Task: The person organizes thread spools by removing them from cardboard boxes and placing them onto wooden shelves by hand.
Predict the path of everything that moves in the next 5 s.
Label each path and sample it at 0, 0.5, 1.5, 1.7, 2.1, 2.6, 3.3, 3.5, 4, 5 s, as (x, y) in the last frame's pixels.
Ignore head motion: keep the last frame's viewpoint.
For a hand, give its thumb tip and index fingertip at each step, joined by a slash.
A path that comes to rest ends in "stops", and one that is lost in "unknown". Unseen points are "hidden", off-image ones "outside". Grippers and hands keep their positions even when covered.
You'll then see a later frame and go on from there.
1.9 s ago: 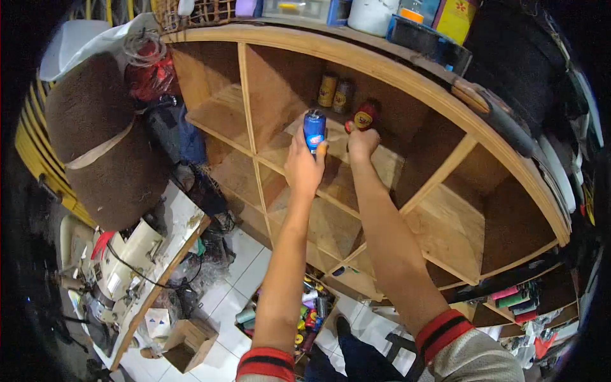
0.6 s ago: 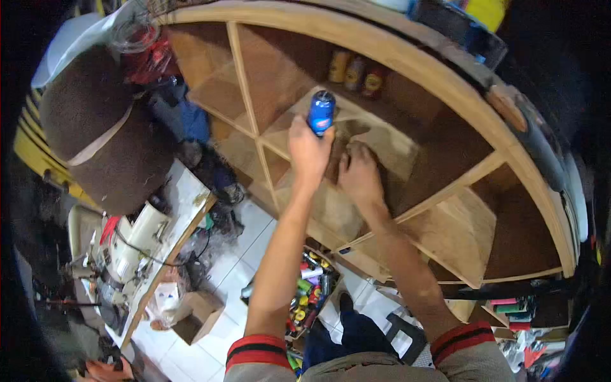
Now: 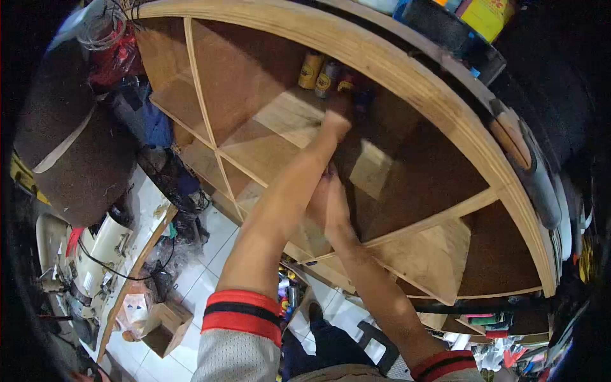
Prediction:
black thread spool with yellow label: hidden hidden (264, 274) (264, 274) (274, 269) (286, 303) (253, 297) (242, 289) (298, 167) (374, 122)
dark grey thread spool with white label: hidden hidden (290, 295) (290, 295) (290, 295) (290, 292) (302, 286) (316, 283) (373, 263) (366, 261)
left hand: (355, 103)/(352, 92) (358, 107)/(360, 94) (210, 270)/(210, 268) (236, 294)/(232, 292) (265, 295)/(260, 292) (294, 311)/(282, 303) (268, 300)/(256, 291) (251, 288)/(235, 267) (314, 182)/(276, 142) (354, 136)/(352, 136)
right hand: (307, 184)/(317, 167) (327, 165)/(308, 160) (270, 245)/(268, 235) (271, 275)/(270, 269) (280, 277)/(283, 266) (292, 293)/(294, 292) (301, 289)/(299, 279) (320, 300)/(320, 265) (377, 276)/(380, 249) (369, 274)/(373, 248)

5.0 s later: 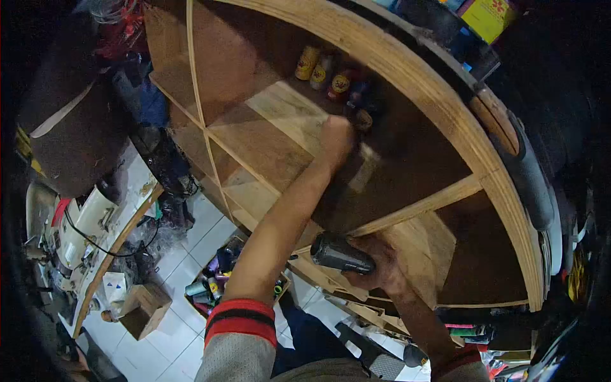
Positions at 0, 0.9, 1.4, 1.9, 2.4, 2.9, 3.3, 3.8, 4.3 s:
black thread spool with yellow label: (367, 117) (375, 109) stops
dark grey thread spool with white label: (343, 254) (340, 254) (341, 254) (341, 253) (340, 259) (314, 221) (389, 130) (393, 121) (394, 121)
left hand: (345, 129)/(342, 129) (341, 141)/(338, 134) (360, 131)/(360, 126) (362, 117)/(360, 111) (319, 245)/(327, 223) (315, 246)/(298, 202) (375, 145)/(371, 126) (378, 128)/(377, 122) (378, 130)/(377, 122)
right hand: (345, 269)/(351, 240) (342, 270)/(348, 238) (343, 267)/(348, 236) (344, 267)/(347, 235) (341, 271)/(344, 243) (355, 278)/(345, 260) (359, 253)/(355, 246) stops

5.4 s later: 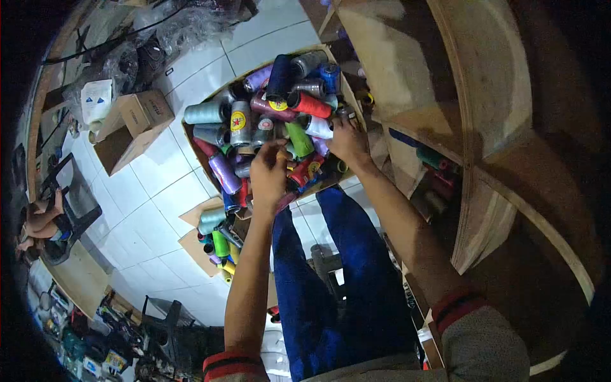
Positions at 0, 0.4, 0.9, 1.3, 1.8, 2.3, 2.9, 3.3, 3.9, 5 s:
white thread spool: (319, 127) (333, 173) (311, 204) (301, 222) (282, 215) (264, 208) (265, 211) hidden hidden hidden
light purple thread spool with round label: (321, 146) (321, 146) (321, 146) (327, 145) (297, 203) (249, 227) (232, 271) hidden hidden hidden
red thread spool with yellow label: (306, 170) (306, 170) (306, 170) (306, 170) (306, 170) (308, 169) (403, 241) hidden hidden hidden
left hand: (283, 151)/(285, 143) (334, 186)/(326, 154) (304, 205)/(303, 190) (299, 237)/(310, 216) (280, 209)/(291, 195) (248, 228)/(251, 214) (230, 278)/(242, 240) unknown
right hand: (328, 142)/(336, 120) (336, 193)/(347, 172) (334, 138)/(348, 140) (324, 154)/(339, 146) (297, 230)/(310, 192) (303, 172)/(315, 173) (395, 259)/(386, 226) unknown

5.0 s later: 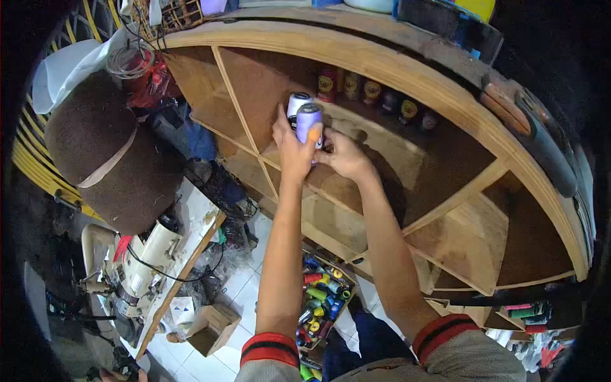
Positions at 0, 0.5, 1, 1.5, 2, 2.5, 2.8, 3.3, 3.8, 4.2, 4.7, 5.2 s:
white thread spool: (299, 106) (289, 118) (289, 118) (290, 117) (337, 110) (368, 90) (368, 88) hidden hidden hidden hidden hidden
light purple thread spool with round label: (309, 126) (337, 112) (348, 87) (345, 90) (343, 90) (343, 90) (343, 90) hidden hidden hidden hidden hidden
navy thread spool: (289, 273) (289, 273) (289, 273) (289, 273) (289, 273) (289, 273) (289, 273) (289, 273) (289, 273) (289, 269) (290, 298) (301, 312)
plain red thread spool: (312, 278) (312, 278) (312, 278) (312, 278) (312, 278) (312, 278) (312, 278) (312, 278) (312, 278) (315, 278) (303, 279) (311, 324)
left hand: (320, 127)/(281, 107) (297, 120)/(279, 116) (296, 118)/(279, 118) (297, 118)/(282, 116) (299, 125)/(283, 110) (295, 128)/(282, 112) (294, 128)/(280, 113) (246, 204)/(245, 191) (288, 293)/(284, 292) (294, 273)/(284, 272) (297, 300)/(291, 298) (310, 316)/(308, 315)
right hand: (308, 155)/(311, 133) (327, 118)/(341, 110) (345, 85)/(360, 80) (329, 112)/(347, 104) (327, 119)/(341, 117) (358, 107)/(363, 115) (355, 107)/(365, 112) (311, 278)/(305, 272) (321, 281)/(320, 270) (318, 282)/(318, 274) (308, 289)/(307, 282) (319, 302)/(319, 296)

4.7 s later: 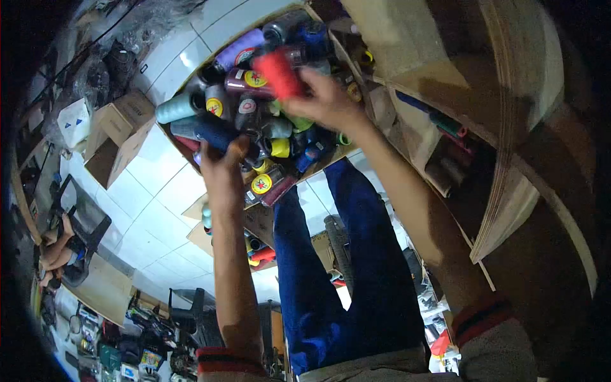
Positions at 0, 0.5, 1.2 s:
navy thread spool: (221, 135) (237, 179) (233, 178)
plain red thread spool: (280, 75) (259, 197) (255, 192)
lime green thread spool: (300, 120) (300, 120) (279, 171)
left hand: (241, 138)/(229, 122) (262, 189)/(258, 174) (239, 201)/(255, 171)
right hand: (285, 110)/(288, 86) (296, 147)/(300, 129) (277, 200)/(291, 156)

